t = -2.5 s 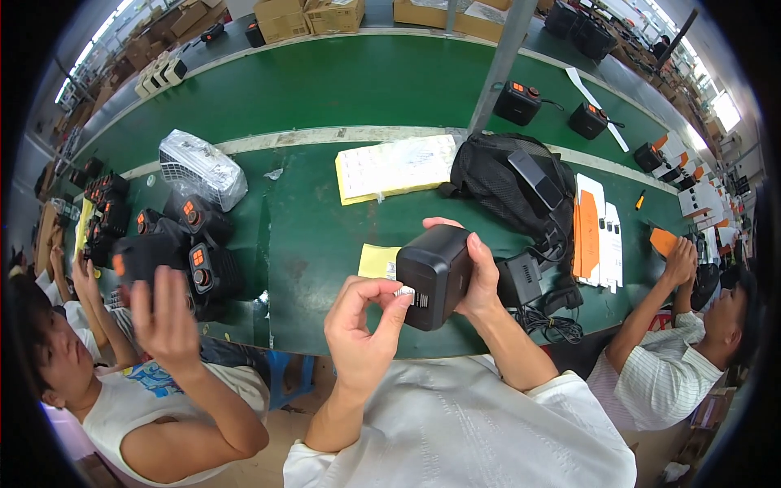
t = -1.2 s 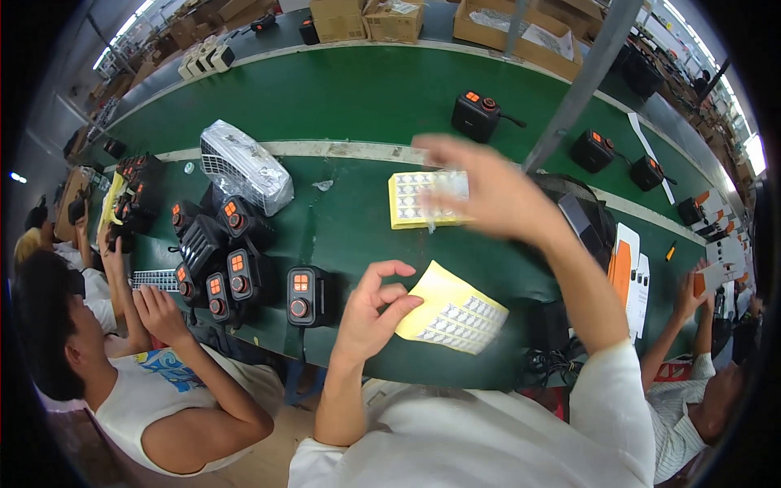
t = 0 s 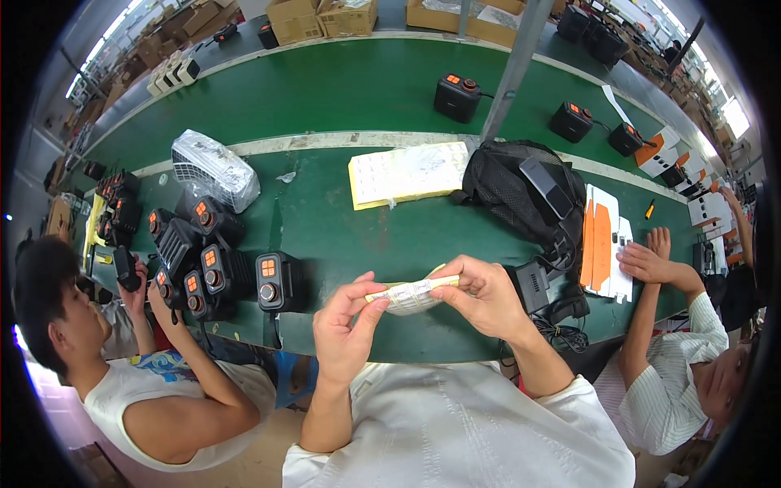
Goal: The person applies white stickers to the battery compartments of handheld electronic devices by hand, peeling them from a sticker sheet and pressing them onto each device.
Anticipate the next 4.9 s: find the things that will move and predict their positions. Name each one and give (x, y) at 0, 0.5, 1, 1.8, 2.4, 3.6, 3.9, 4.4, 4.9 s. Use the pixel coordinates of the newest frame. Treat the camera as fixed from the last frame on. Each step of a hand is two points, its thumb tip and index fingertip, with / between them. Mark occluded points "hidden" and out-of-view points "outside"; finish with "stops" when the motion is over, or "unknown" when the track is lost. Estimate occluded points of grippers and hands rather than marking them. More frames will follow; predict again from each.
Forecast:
yellow sheet of white stickers: (411, 294) (410, 324) (409, 275) stops
black device with orange buttons: (278, 282) (278, 282) (278, 282) (397, 276) hidden (409, 98) (431, 96) stops
black device with orange buttons: hidden hidden hidden hidden hidden (227, 311) (227, 311) (279, 292) (357, 266)
small white sticker: hidden (375, 287) (280, 338) (366, 301) (392, 295) hidden hidden hidden hidden
left hand: (385, 299)/(381, 288) (380, 294)/(370, 284) (274, 337)/(268, 330) (351, 299)/(351, 295) (381, 295)/(379, 290) (404, 250)/(398, 234) (401, 252)/(403, 239) (403, 309)/(403, 299) (286, 316)/(291, 317)
right hand: (432, 295)/(428, 277) (411, 290)/(416, 291) (352, 264)/(380, 214) (434, 227)/(385, 239) unknown

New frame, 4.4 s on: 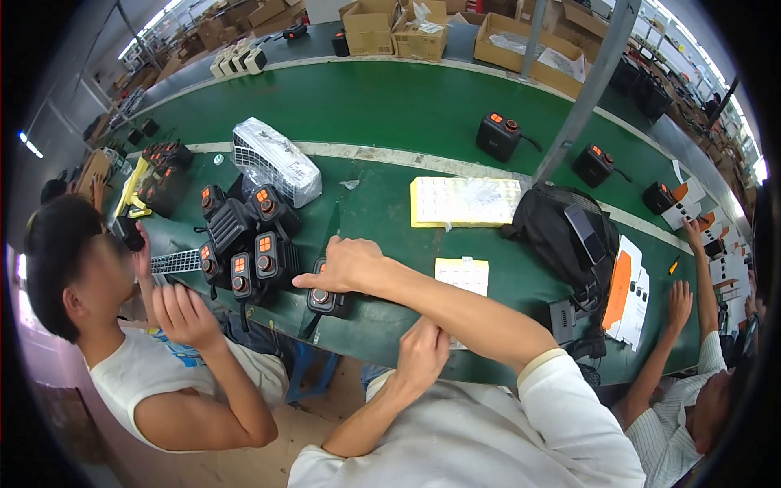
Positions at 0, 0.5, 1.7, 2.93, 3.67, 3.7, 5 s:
black device with orange buttons: (326, 290) (419, 277) (458, 289) (466, 140) (488, 142) stops
black device with orange buttons: (273, 209) (273, 209) (273, 209) (273, 209) (265, 203) (265, 202) (474, 273)
small white sticker: hidden (354, 312) (437, 300) hidden hidden hidden hidden
left hand: (444, 326)/(446, 316) (342, 313)/(345, 314) (428, 291)/(427, 297) (461, 271)/(461, 255) (431, 283)/(426, 274) (425, 285)/(422, 276) (449, 288)/(443, 285)
right hand: (298, 281)/(344, 249) (438, 250)/(408, 247) (490, 251)/(447, 245) (446, 125)/(472, 116) (255, 216)/(282, 184) (258, 214)/(284, 185) (511, 228)/(467, 232)

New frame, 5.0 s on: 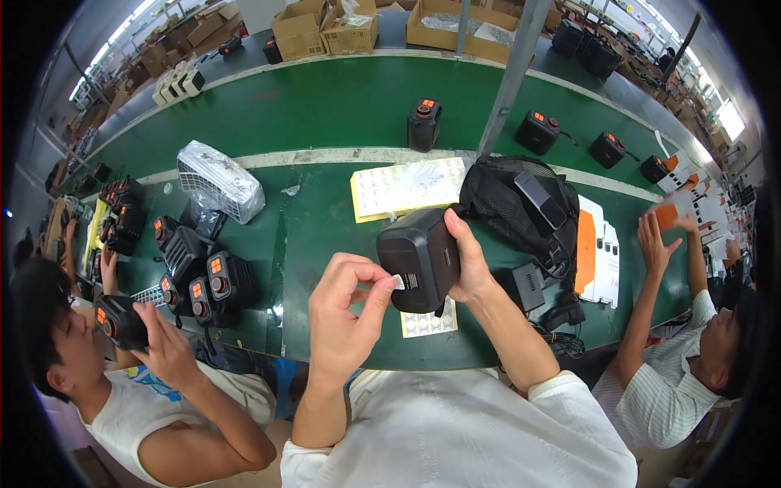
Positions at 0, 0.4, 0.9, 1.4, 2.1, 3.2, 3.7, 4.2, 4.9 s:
yellow sheet of white stickers: (428, 317) (428, 317) (428, 317) (428, 317) (428, 317) (428, 317) (428, 317) (428, 317) (432, 288)
black device with orange buttons: (423, 124) (423, 124) (423, 124) (423, 124) (423, 124) (423, 124) (423, 124) (509, 132) (531, 119)
black device with orange buttons: (419, 260) (421, 265) (459, 287) (450, 312) (441, 284) (390, 160) (412, 130) (434, 101) (434, 101)
small white sticker: (397, 282) (398, 290) (393, 276) (411, 277) (423, 308) hidden hidden hidden hidden
left hand: (391, 280)/(384, 278) (391, 289)/(383, 288) (380, 281)/(380, 274) (398, 279)/(387, 269) (415, 303)/(411, 304) (337, 239)/(346, 238) (418, 280)/(412, 250) (400, 273)/(391, 244) (406, 269)/(398, 254)
right hand: (450, 207)/(407, 219) (454, 215)/(410, 225) (500, 229)/(435, 238) (494, 281)/(427, 264) (480, 232)/(418, 243) (399, 118)/(391, 136) (381, 94)/(401, 79) (520, 124)/(518, 103) (538, 121)/(549, 111)

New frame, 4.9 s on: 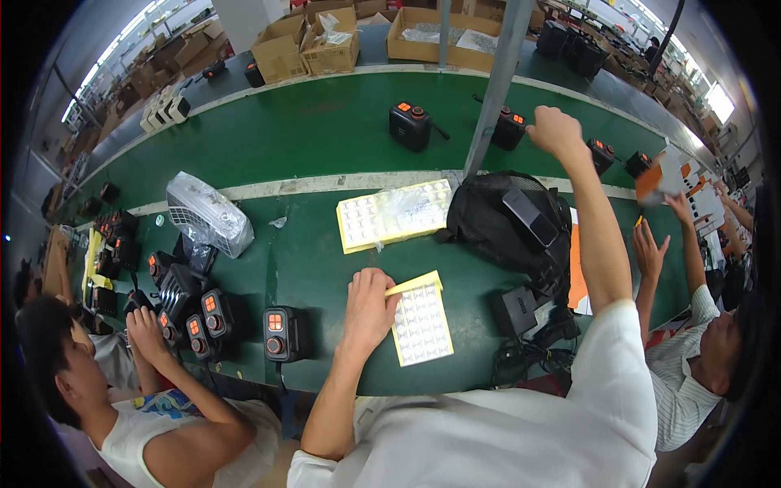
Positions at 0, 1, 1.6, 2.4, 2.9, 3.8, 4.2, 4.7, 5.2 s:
yellow sheet of white stickers: (420, 320) (405, 349) (400, 358) stops
black device with orange buttons: (284, 333) (284, 333) (285, 340) (403, 322) (418, 328) (413, 330) (381, 309) (379, 124) (420, 143)
small white sticker: hidden hidden (349, 390) (366, 348) (401, 342) (396, 343) hidden hidden hidden
left hand: (396, 297)/(388, 283) (371, 327)/(367, 324) (346, 395)/(327, 385) (352, 348)/(357, 349) (392, 336)/(392, 338) (390, 338)/(382, 341) (366, 315)/(355, 289) (386, 321)/(376, 312) (373, 323)/(370, 320)
right hand: (524, 134)/(534, 122) (402, 308)/(398, 316) (266, 336)/(293, 276) (434, 256)/(388, 273) (447, 271)/(402, 275) (444, 285)/(403, 274) (398, 261)/(375, 238) (364, 119)/(385, 96) (305, 171)/(320, 139)

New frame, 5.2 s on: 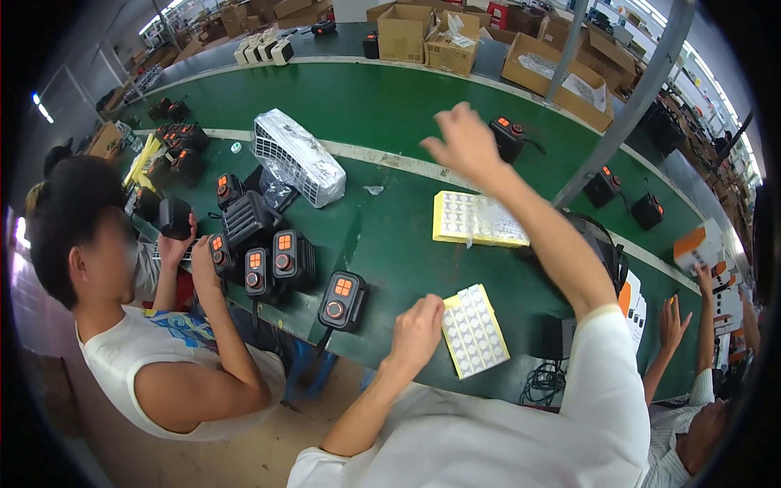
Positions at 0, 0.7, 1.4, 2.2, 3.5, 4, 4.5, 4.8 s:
black device with orange buttons: (343, 300) (414, 291) (491, 317) (485, 318) (498, 145) (532, 151) stops
black device with orange buttons: (292, 257) (292, 257) (292, 257) (292, 257) (292, 257) (293, 255) (457, 278) (495, 305)
small white sticker: hidden (386, 359) (475, 335) (473, 334) hidden hidden hidden hidden
small white sticker: hidden hidden hidden hidden hidden (431, 325) (403, 305) (477, 326)
left hand: (440, 310)/(439, 307) (378, 357)/(375, 356) (469, 332)/(464, 328) (468, 332)/(460, 327) (458, 297)/(457, 293) (425, 326)/(425, 323) (396, 306)/(396, 302) (470, 325)/(465, 321)
right hand: (425, 149)/(445, 127) (427, 285)/(416, 272) (518, 276)/(472, 268) (516, 280)/(470, 268) (471, 127)/(491, 108) (295, 290)/(292, 224) (512, 262)/(462, 234) (527, 281)/(492, 250)

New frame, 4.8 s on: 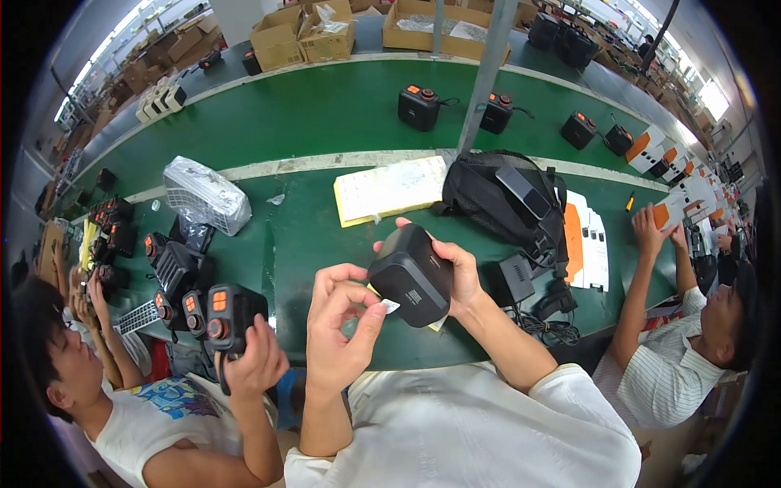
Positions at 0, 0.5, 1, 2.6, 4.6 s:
black device with orange buttons: (412, 274) (422, 275) (420, 275) (385, 106) (456, 107)
small white sticker: (389, 305) (415, 307) (409, 303) hidden hidden
left hand: (381, 305)/(375, 303) (407, 306)/(400, 303) (405, 303)/(396, 302) (405, 266)/(400, 258) (385, 305)/(379, 300)
right hand: (436, 239)/(394, 220) (455, 241)/(413, 219) (452, 244)/(413, 219) (367, 106)/(369, 75) unknown

